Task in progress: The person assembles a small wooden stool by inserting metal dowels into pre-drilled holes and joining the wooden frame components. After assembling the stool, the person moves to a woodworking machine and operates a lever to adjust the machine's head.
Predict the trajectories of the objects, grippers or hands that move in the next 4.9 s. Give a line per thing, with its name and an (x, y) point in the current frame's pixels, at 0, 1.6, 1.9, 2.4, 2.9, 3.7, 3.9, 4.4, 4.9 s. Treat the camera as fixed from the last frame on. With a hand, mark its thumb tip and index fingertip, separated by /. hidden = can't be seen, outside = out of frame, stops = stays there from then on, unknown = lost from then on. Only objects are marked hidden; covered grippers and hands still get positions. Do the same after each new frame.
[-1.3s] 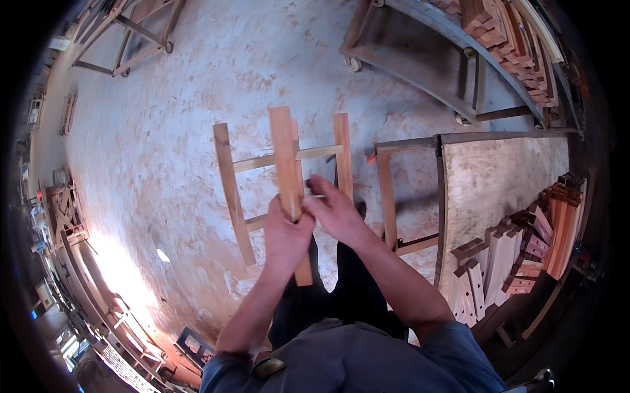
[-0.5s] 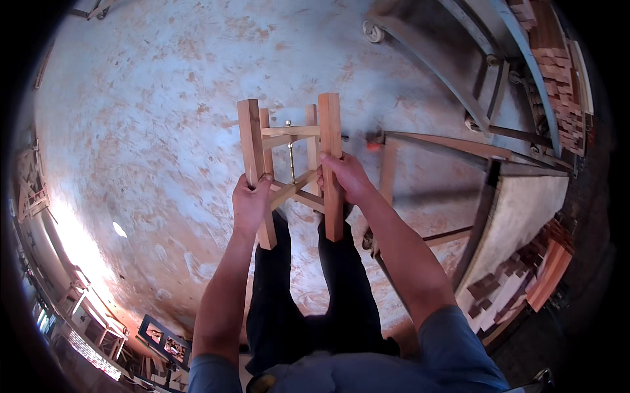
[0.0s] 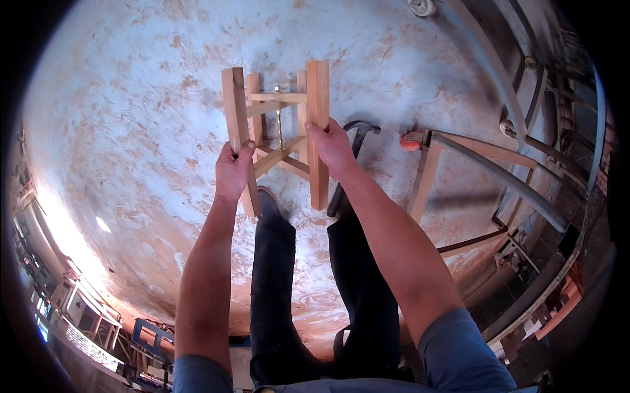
small wooden stool frame: (279, 131) (284, 133) (284, 134) (286, 133) (285, 131) (304, 228) (302, 260) (334, 293) (364, 324)
left hand: (250, 144)/(248, 147) (253, 142)/(247, 149) (256, 146)/(249, 153) (255, 143)/(247, 149) (259, 146)/(254, 149) (289, 329)/(285, 309) (305, 364)/(295, 341) (294, 389)/(298, 374) outside/(286, 351)
right hand: (310, 124)/(312, 127) (312, 129)/(319, 132) (309, 129)/(316, 132) (311, 129)/(318, 134) (313, 136)/(318, 138) (359, 316)/(367, 300) (372, 346)/(384, 327) (404, 375)/(414, 352) (422, 365)/(428, 345)

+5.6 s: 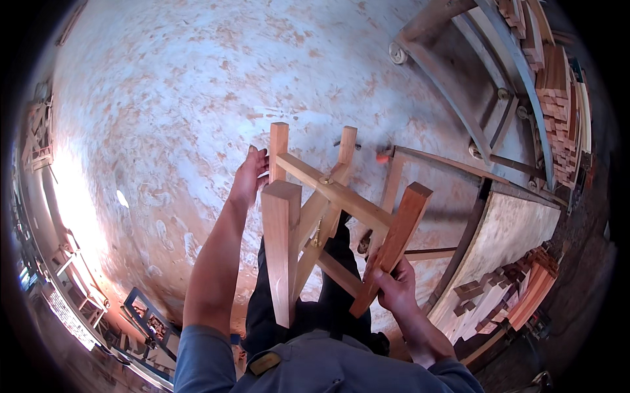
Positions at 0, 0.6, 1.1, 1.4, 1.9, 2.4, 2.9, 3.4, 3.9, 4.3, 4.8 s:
small wooden stool frame: (322, 216) (306, 226) (313, 211) (306, 193) (295, 158) (294, 147) stops
left hand: (253, 148)/(268, 154) (244, 166)/(263, 169) (239, 211)/(257, 202) (277, 210)/(275, 199) (272, 163)/(270, 161) (276, 149)/(273, 149) (278, 154)/(274, 154) (279, 152)/(274, 153) (278, 149)/(272, 150) (278, 148)/(273, 149) (262, 187)/(251, 179)
right hand: (374, 270)/(375, 254) (360, 280)/(361, 261) (350, 246)/(352, 237) (331, 212)/(333, 206) (311, 168)/(314, 168) (309, 153)/(312, 155) (311, 155)/(315, 156) (311, 154)/(315, 156) (312, 154)/(315, 155) (313, 153)/(316, 155) (328, 197)/(332, 198)

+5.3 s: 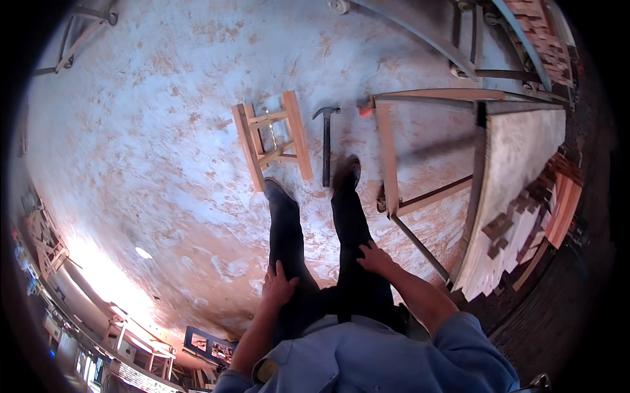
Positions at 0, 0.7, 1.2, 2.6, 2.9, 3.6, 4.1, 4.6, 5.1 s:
left hand: (297, 280)/(277, 262) (292, 311)/(278, 293) (290, 322)/(279, 309) (324, 382)/(324, 376) (324, 388)/(325, 383) (324, 388)/(323, 379) (315, 387)/(314, 377) stops
right hand: (357, 262)/(362, 251) (367, 294)/(365, 282) (396, 319)/(392, 315) (388, 371)/(385, 366) (393, 372)/(389, 366) (389, 369)/(386, 365) (384, 369)/(385, 367) (380, 373)/(377, 365) (382, 375)/(378, 371)

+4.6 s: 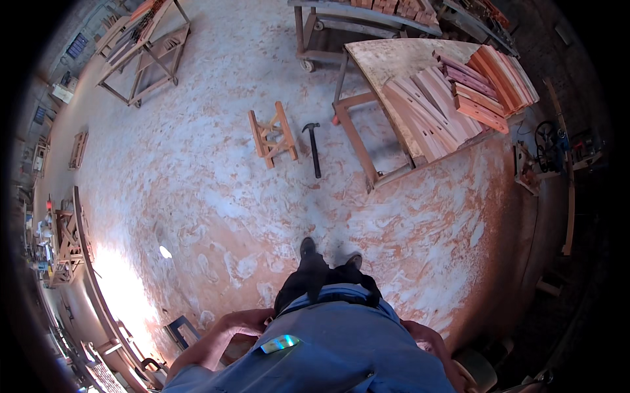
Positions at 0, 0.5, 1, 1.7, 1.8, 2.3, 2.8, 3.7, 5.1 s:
left hand: (275, 332)/(280, 321) (277, 331)/(282, 322) (281, 343)/(287, 334) (306, 352)/(311, 341) (308, 355)/(313, 343) (317, 349)/(320, 342) (316, 356)/(318, 348) (315, 357)/(318, 348) (318, 360)/(320, 350)
right hand: (391, 336)/(385, 327) (394, 334)/(388, 333) (399, 319)/(396, 324) (419, 324)/(413, 327) (417, 322)/(413, 327) (416, 319)/(412, 322) (412, 320)/(412, 320) (414, 320)/(407, 317) (410, 320)/(403, 316)

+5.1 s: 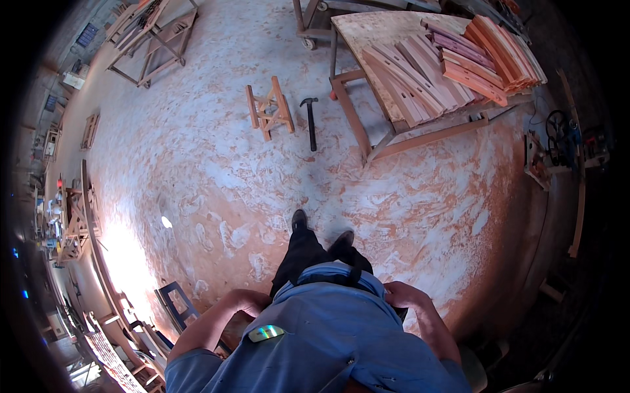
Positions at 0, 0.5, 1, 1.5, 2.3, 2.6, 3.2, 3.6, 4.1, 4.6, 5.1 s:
left hand: (273, 325)/(280, 315) (268, 320)/(274, 312) (262, 311)/(269, 305) (257, 307)/(267, 301) stops
right hand: (381, 299)/(376, 294) (375, 295)/(370, 292) (371, 292)/(367, 288) (367, 289)/(364, 286) (366, 291)/(363, 287) (366, 292)/(365, 288) stops

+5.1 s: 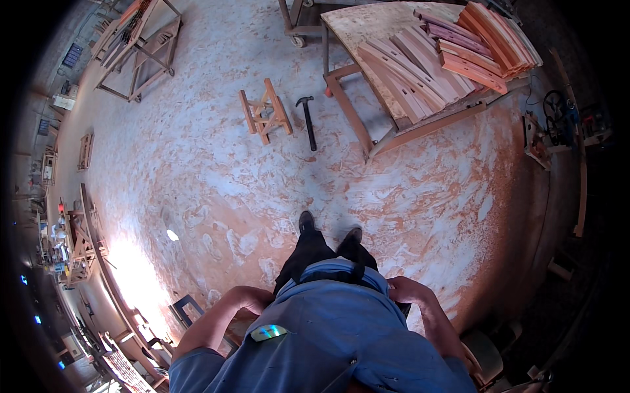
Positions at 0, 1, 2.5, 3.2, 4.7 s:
left hand: (276, 320)/(284, 313) (260, 308)/(272, 300) (233, 289)/(246, 287) (259, 292)/(271, 288) (396, 229)/(391, 231)
right hand: (383, 294)/(381, 292) (372, 294)/(370, 287) (350, 296)/(350, 292) (385, 295)/(380, 288) (493, 223)/(487, 223)

